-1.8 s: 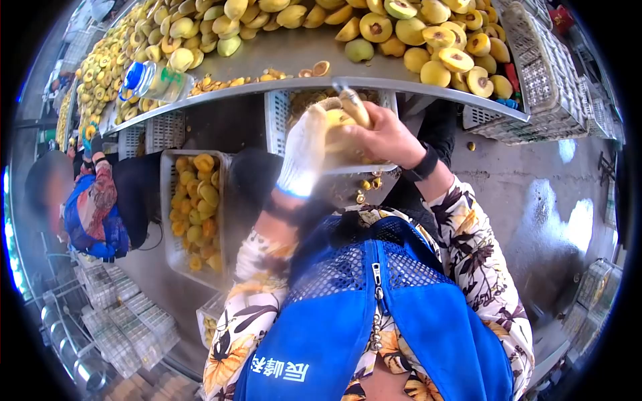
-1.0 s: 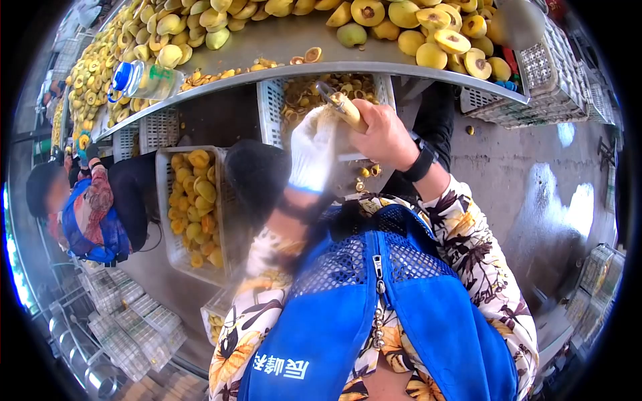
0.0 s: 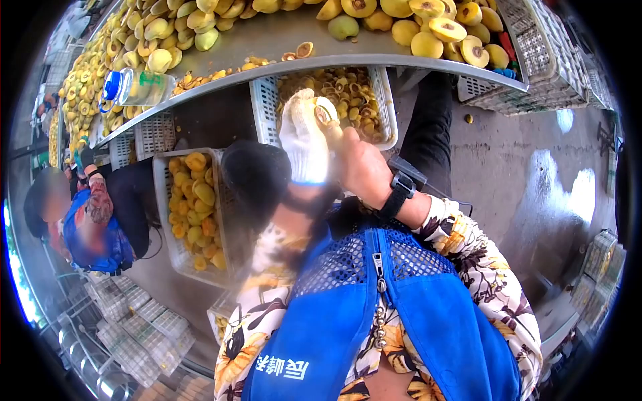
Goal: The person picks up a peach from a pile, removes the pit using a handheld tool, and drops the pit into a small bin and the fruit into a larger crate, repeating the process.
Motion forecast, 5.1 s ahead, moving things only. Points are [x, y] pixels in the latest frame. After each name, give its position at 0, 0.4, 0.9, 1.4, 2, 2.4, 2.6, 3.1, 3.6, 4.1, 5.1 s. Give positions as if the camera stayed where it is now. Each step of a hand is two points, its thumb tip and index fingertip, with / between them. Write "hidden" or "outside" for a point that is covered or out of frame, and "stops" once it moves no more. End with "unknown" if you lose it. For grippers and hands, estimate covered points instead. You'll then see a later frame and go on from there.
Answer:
wooden-handled pitting tool: [332, 133] [324, 134] [317, 137] [309, 144] [316, 153] [315, 142] [332, 128] [372, 132] [333, 105] [327, 118] [347, 104]
yellow peach half: [324, 113] [315, 119] [314, 120] [310, 121] [313, 124] [175, 182] hidden hidden hidden hidden hidden
greenish peach half: [343, 28] [343, 28] [343, 28] [343, 28] [343, 28] [343, 28] [343, 28] [326, 53] [302, 93] [318, 97] [316, 114]
left hand: [299, 103]/[307, 97] [295, 101]/[310, 103] [301, 99]/[314, 102] [294, 98]/[310, 104] [302, 102]/[310, 106] [155, 171]/[169, 167] [186, 144]/[176, 143] [351, 31]/[336, 19] [267, 74]/[295, 69] [303, 85]/[305, 77] [288, 93]/[308, 92]
right hand: [339, 154]/[344, 147] [332, 163]/[339, 144] [327, 161]/[331, 151] [311, 166]/[315, 158] [311, 178]/[310, 174] [327, 159]/[322, 150] [340, 145]/[337, 132] [371, 143]/[373, 130] [336, 121]/[345, 112] [336, 145]/[342, 134] [329, 118]/[340, 110]

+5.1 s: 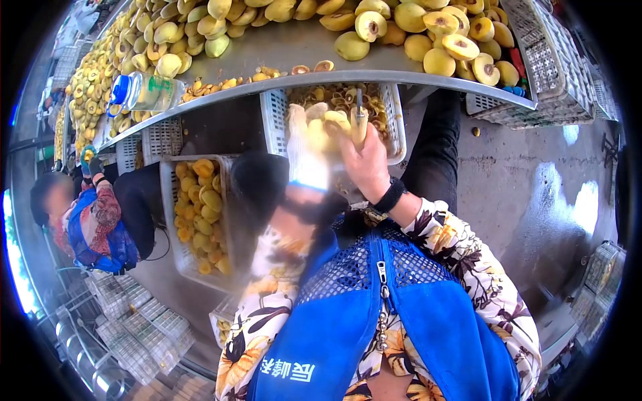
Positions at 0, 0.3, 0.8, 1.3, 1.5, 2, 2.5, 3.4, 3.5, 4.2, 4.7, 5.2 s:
wooden-handled pitting tool: [359, 122] [341, 139] [338, 145] [330, 151] [330, 155] [330, 162] [339, 151] [392, 88] [368, 85] [352, 117] [342, 136] [341, 151]
yellow peach half: [371, 26] [371, 26] [371, 26] [371, 26] [371, 26] [371, 26] [371, 26] [355, 70] [337, 98] [337, 131] [329, 120] [335, 130]
left hand: [300, 109]/[320, 108] [279, 111]/[313, 112] [287, 110]/[319, 114] [302, 104]/[320, 106] [314, 108]/[324, 112] [321, 111]/[330, 116] [185, 197]/[182, 203] [354, 75]/[345, 65] [323, 97]/[337, 95] [316, 116]/[335, 122] [304, 114]/[312, 108] [324, 106]/[330, 105]
right hand: [341, 136]/[351, 128] [337, 149]/[348, 143] [345, 170]/[355, 160] [326, 170]/[329, 162] [330, 182]/[328, 175] [325, 190]/[324, 185] [341, 167]/[342, 167] [370, 104]/[385, 77] [349, 112]/[347, 82] [342, 157]/[342, 150] [348, 160]/[356, 148] [349, 168]/[353, 164]

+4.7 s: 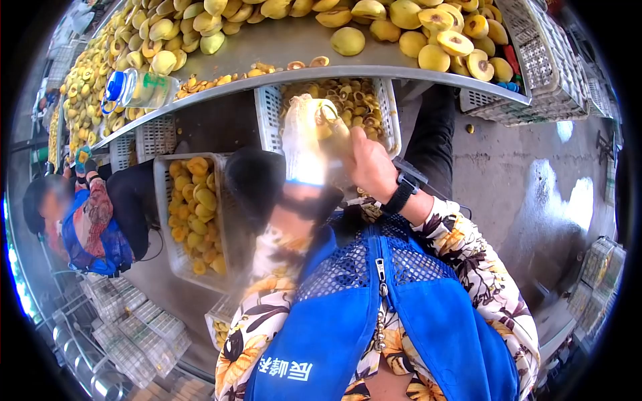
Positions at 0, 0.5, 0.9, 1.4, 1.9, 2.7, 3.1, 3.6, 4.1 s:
wooden-handled pitting tool: [338, 130] [337, 145] [326, 145] [331, 152] [330, 136] [392, 150] [349, 109] [342, 119] [331, 130]
yellow peach half: [325, 114] [331, 124] [324, 120] [334, 123] [208, 156] hidden hidden hidden hidden
yellow-green peach half: [348, 41] [348, 41] [348, 41] [348, 41] [348, 41] [322, 68] [305, 87] [327, 98] [322, 105]
left hand: [300, 108]/[308, 103] [320, 100]/[326, 99] [304, 101]/[322, 107] [328, 105]/[336, 108] [186, 148]/[211, 142] [370, 49]/[358, 35] [271, 66]/[300, 65] [307, 92]/[317, 79] [303, 89]/[313, 89]
right hand: [344, 154]/[352, 142] [346, 163]/[349, 158] [331, 165]/[326, 155] [324, 174]/[326, 172] [330, 163]/[325, 155] [384, 163]/[387, 153] [350, 130]/[359, 121] [349, 148]/[354, 135] [336, 151]/[340, 143]

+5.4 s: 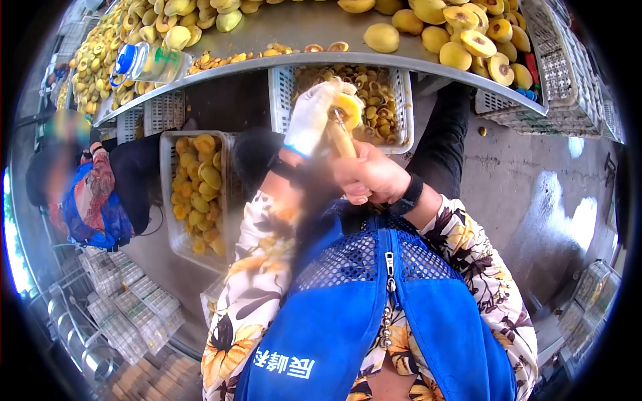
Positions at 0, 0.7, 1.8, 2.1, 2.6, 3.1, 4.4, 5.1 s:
wooden-handled pitting tool: [341, 140] [362, 108] [346, 112] [368, 145] [410, 183] [405, 144] [365, 97] [341, 115]
yellow-green peach half: [345, 110] [230, 128] [179, 179] hidden hidden hidden hidden hidden
yellow peach half: [381, 38] [381, 38] [381, 38] [381, 38] [381, 38] [381, 38] [342, 76] [338, 84]
left hand: [338, 82]/[351, 94] [200, 125]/[229, 114] [178, 170]/[169, 173] [176, 160]/[167, 160] [267, 106]/[255, 91] [376, 66]/[363, 43] [308, 42]/[341, 48] [313, 61]/[331, 60]
right hand: [333, 166]/[331, 162] [355, 125]/[360, 125] [337, 131]/[342, 123] [357, 160]/[365, 148] [391, 207]/[402, 190] [393, 167]/[399, 162] [369, 126]/[384, 121] [339, 142]/[346, 130]

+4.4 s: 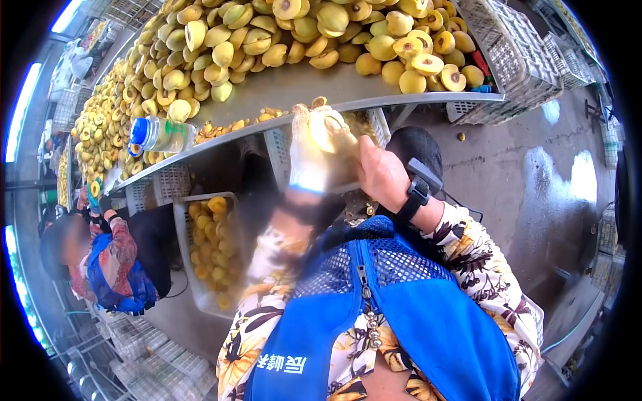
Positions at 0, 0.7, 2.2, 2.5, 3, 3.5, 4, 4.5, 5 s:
wooden-handled pitting tool: [347, 140] [333, 158] [325, 162] [364, 128] [322, 118] [323, 144] [317, 153] [315, 164] [273, 189]
yellow peach half: [324, 59] [324, 59] [324, 59] [332, 60] [304, 139] [306, 133] [303, 136] [315, 144] [251, 180]
left hand: [298, 108]/[322, 109] [304, 122]/[317, 118] [328, 74]/[317, 60] [334, 65]/[327, 54] [278, 122]/[305, 119] [290, 132]/[296, 123] [280, 128]/[288, 123] [300, 127]/[306, 127] [232, 169]/[252, 173]
right hand: [355, 162]/[365, 154] [336, 180]/[339, 169] [329, 174]/[334, 169] [356, 141]/[360, 136] [318, 132]/[319, 117] [334, 163]/[338, 153] [323, 170]/[328, 163] [313, 184]/[316, 182] [279, 207]/[275, 204]

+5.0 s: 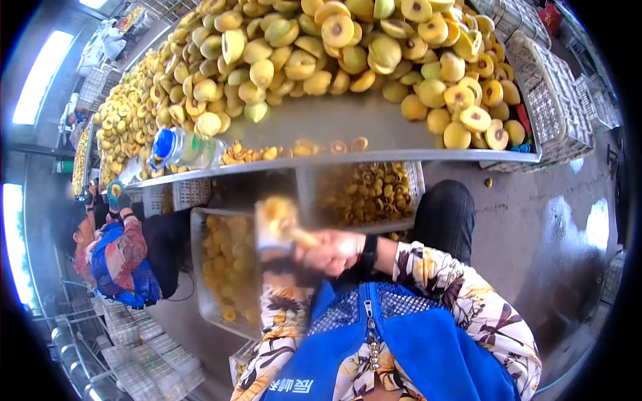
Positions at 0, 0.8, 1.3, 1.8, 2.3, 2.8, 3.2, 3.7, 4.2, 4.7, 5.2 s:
wooden-handled pitting tool: [303, 238] [426, 220] [460, 212] [446, 186] [391, 171] [353, 205] [354, 210] [354, 219] [348, 228] [354, 191] [352, 194]
yellow peach half: hidden hidden hidden [393, 106] [360, 186] [331, 199] [346, 193] [341, 202] [349, 202] [333, 197] [273, 222]
left hand: [259, 200]/[280, 208] [518, 141]/[514, 130] [477, 142]/[467, 123] [390, 132]/[398, 117] [325, 167]/[349, 159] [300, 187]/[334, 183] [331, 192]/[331, 180] [312, 183]/[331, 179] [335, 188]/[339, 184] [320, 194]/[321, 188] [254, 219]/[262, 211]
right hand: [308, 257]/[303, 253] [431, 234]/[436, 227] [462, 228]/[469, 224] [443, 199]/[450, 192] [374, 187]/[373, 174] [358, 226]/[365, 213] [359, 237]/[369, 225] [355, 237]/[363, 233] [340, 249]/[341, 245] [346, 206]/[356, 198] [342, 211]/[352, 204]

